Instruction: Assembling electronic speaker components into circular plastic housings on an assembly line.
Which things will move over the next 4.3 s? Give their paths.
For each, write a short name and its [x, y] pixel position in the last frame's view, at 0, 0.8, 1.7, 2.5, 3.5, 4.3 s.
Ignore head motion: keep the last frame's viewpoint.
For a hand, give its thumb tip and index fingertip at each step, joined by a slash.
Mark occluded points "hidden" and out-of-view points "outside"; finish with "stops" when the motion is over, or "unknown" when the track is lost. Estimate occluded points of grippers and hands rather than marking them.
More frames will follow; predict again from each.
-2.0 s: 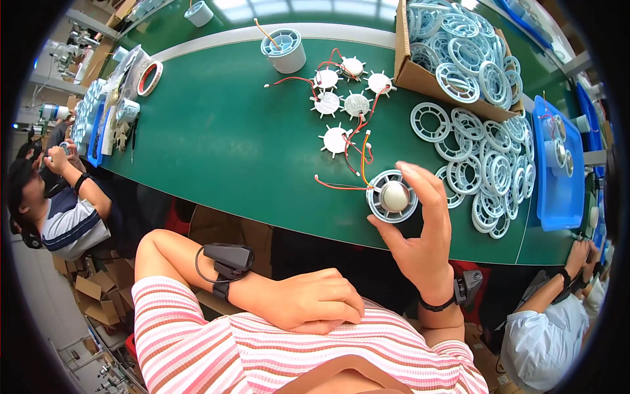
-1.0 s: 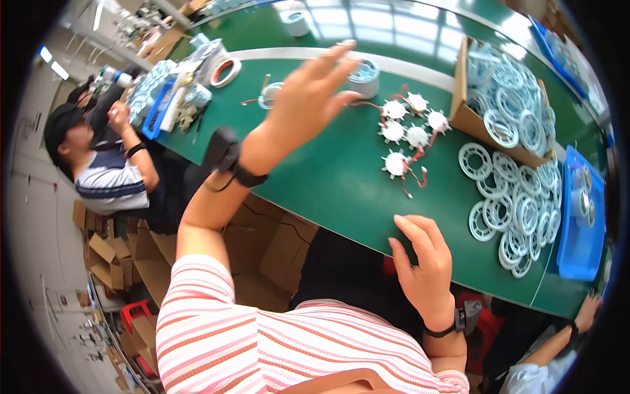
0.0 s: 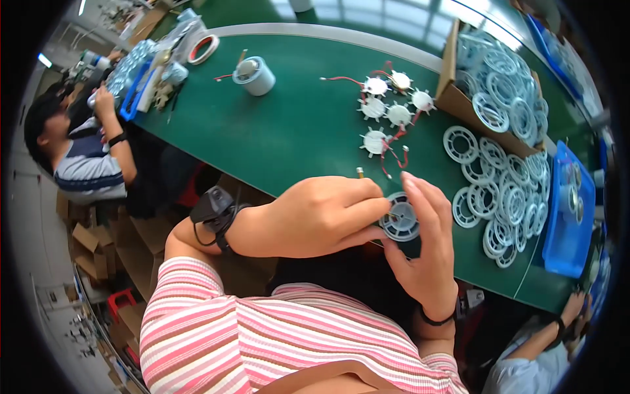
light blue cylindrical housing: [400, 217] [411, 216] [416, 215] [416, 215] [413, 225] [389, 208]
white spoked speaker with red wire: [374, 142] [381, 141] [431, 182] [430, 221] [416, 223] [388, 207]
left hand: [377, 239]/[396, 208] [389, 145]/[396, 138] [392, 146]/[399, 144] [387, 214]/[392, 209] [388, 221]/[383, 217] [378, 227]/[398, 184]
right hand: [397, 229]/[411, 180] [392, 226]/[393, 198] [404, 211]/[434, 185] [428, 240]/[436, 221] [417, 250]/[419, 229] [391, 236]/[398, 208]

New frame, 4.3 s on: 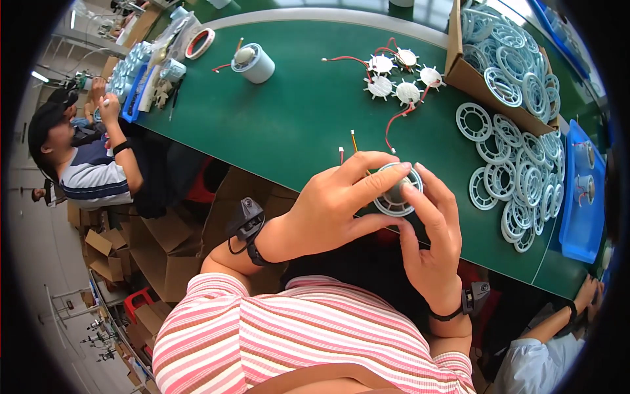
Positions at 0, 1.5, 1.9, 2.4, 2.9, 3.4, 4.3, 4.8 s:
light blue cylindrical housing: [397, 190] [267, 75] stops
light blue cylindrical housing: [402, 2] [378, 163] [385, 172] [403, 195] [417, 205] [416, 206] [422, 204] [422, 204]
white spoked speaker with red wire: [396, 189] [258, 68] stops
white spoked speaker with red wire: [407, 93] [407, 93] [407, 93] [407, 93] [407, 93] [410, 99] [439, 172] [429, 209]
left hand: [387, 211]/[405, 164] [371, 190]/[379, 128] [355, 178]/[369, 148] [358, 187]/[363, 183] [376, 187]/[378, 184] [391, 115]/[407, 116] [403, 145]/[421, 137] [400, 184]/[400, 180]
right hand: [402, 219]/[406, 190] [404, 223]/[417, 202] [378, 199]/[385, 144] [384, 215]/[381, 171] [392, 212]/[400, 185] [394, 208]/[398, 192] [412, 199]/[445, 174] [421, 231]/[432, 208]

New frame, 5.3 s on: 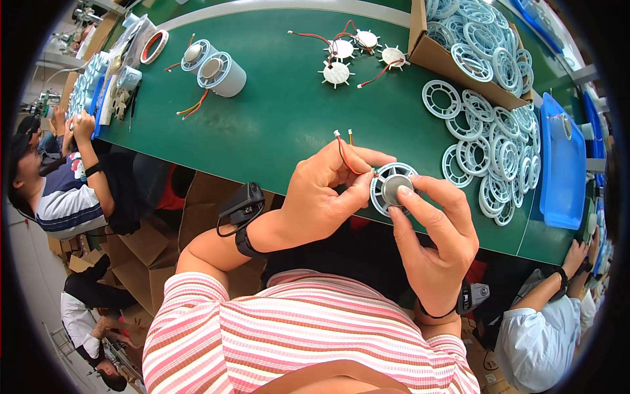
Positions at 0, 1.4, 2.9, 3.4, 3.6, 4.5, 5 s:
light blue cylindrical housing: [394, 190] [394, 178] [256, 49] stops
light blue cylindrical housing: outside outside outside outside outside [381, 179] [372, 181]
white spoked speaker with red wire: [397, 190] [397, 179] [249, 40] stops
left hand: [367, 177]/[369, 173] [388, 208]/[402, 161] [320, 65]/[307, 42] [352, 37]/[344, 27] outside [344, 203]/[369, 150] [332, 205]/[334, 196]
right hand: [397, 217]/[401, 191] [459, 140]/[469, 99] [367, 187]/[371, 171] [365, 193]/[370, 181] [363, 192]/[369, 181] [400, 193]/[403, 161] [355, 203]/[356, 151]

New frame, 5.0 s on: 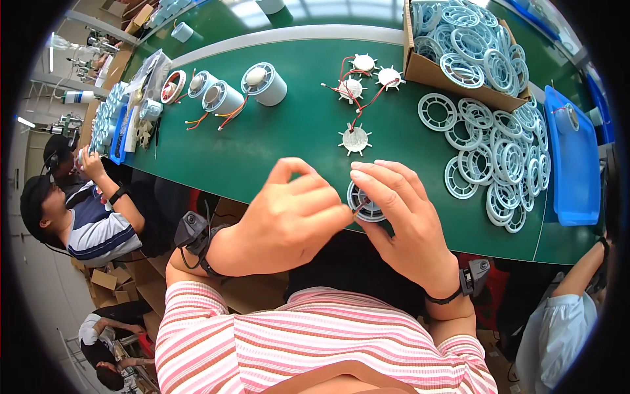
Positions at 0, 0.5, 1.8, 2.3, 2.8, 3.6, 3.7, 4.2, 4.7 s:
light blue cylindrical housing: [368, 200] [379, 198] [378, 203] [378, 203] [378, 203] [385, 194] [387, 196] [389, 200] [389, 203]
white spoked speaker with red wire: [354, 139] [354, 139] [402, 207] [402, 179] [399, 200] [389, 194] [390, 195] [393, 201] [391, 203]
left hand: [341, 223]/[342, 215] [349, 167]/[340, 159] [360, 186]/[362, 177] [368, 163]/[369, 158] [367, 198]/[365, 188] [362, 202]/[355, 199] [364, 202]/[355, 199] [367, 200]/[362, 194] [365, 202]/[363, 196]
right hand: [363, 221]/[357, 173] [367, 213]/[366, 174] [385, 227]/[412, 208] [396, 212]/[414, 179] [404, 217]/[407, 193] [409, 210]/[389, 190] [410, 210]/[390, 190] [403, 221]/[393, 196] [409, 224]/[393, 203]

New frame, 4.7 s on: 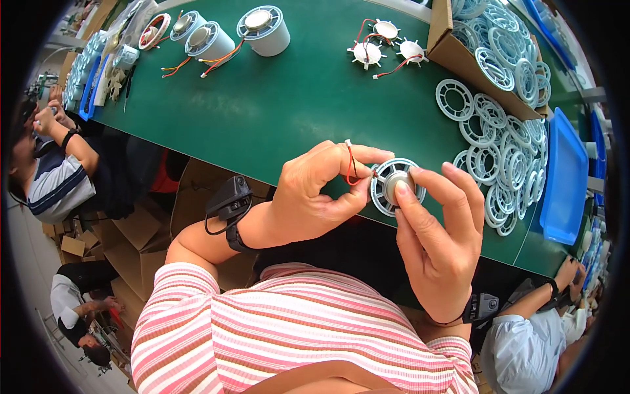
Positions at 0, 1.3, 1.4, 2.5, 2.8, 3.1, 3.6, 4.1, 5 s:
light blue cylindrical housing: [397, 187] [385, 179] [384, 180] [393, 183] [394, 183] [395, 182] [398, 182] [386, 180] [246, 68]
white spoked speaker with red wire: [399, 187] [385, 177] [385, 178] [395, 182] [396, 183] [396, 182] [400, 182] [400, 170] [236, 61]
left hand: [364, 181]/[365, 174] [348, 161]/[361, 155] [348, 161]/[361, 155] [349, 166]/[364, 159] [351, 169]/[369, 157] [358, 166]/[368, 156] [362, 159]/[368, 151] [348, 173]/[348, 146] outside
right hand: [411, 213]/[403, 188] [360, 200]/[387, 174] [360, 200]/[387, 174] [368, 201]/[393, 178] [369, 201]/[393, 179] [367, 202]/[394, 177] [373, 199]/[394, 179] [378, 199]/[398, 161] [344, 187]/[344, 161]

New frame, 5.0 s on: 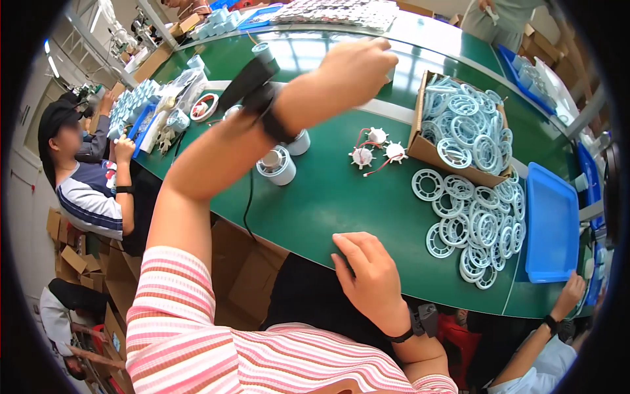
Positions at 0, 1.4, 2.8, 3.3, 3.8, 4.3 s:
light blue cylindrical housing: [389, 73] [355, 199] [376, 246] [379, 249] [383, 242] [389, 245]
light blue cylindrical housing: [262, 53] [279, 56] [331, 115] stops
white spoked speaker with red wire: [361, 157] [361, 157] [361, 157] [361, 157] [358, 152] [388, 225]
left hand: [379, 86]/[388, 67] [288, 57]/[284, 39] [345, 252]/[357, 245] [356, 231]/[354, 219] [355, 149]/[345, 145] [369, 201]/[369, 207]
right hand: [340, 256]/[339, 236] [334, 260]/[334, 252] [361, 259]/[370, 220] [368, 257]/[362, 233] [366, 255]/[365, 233] [380, 247]/[395, 225]

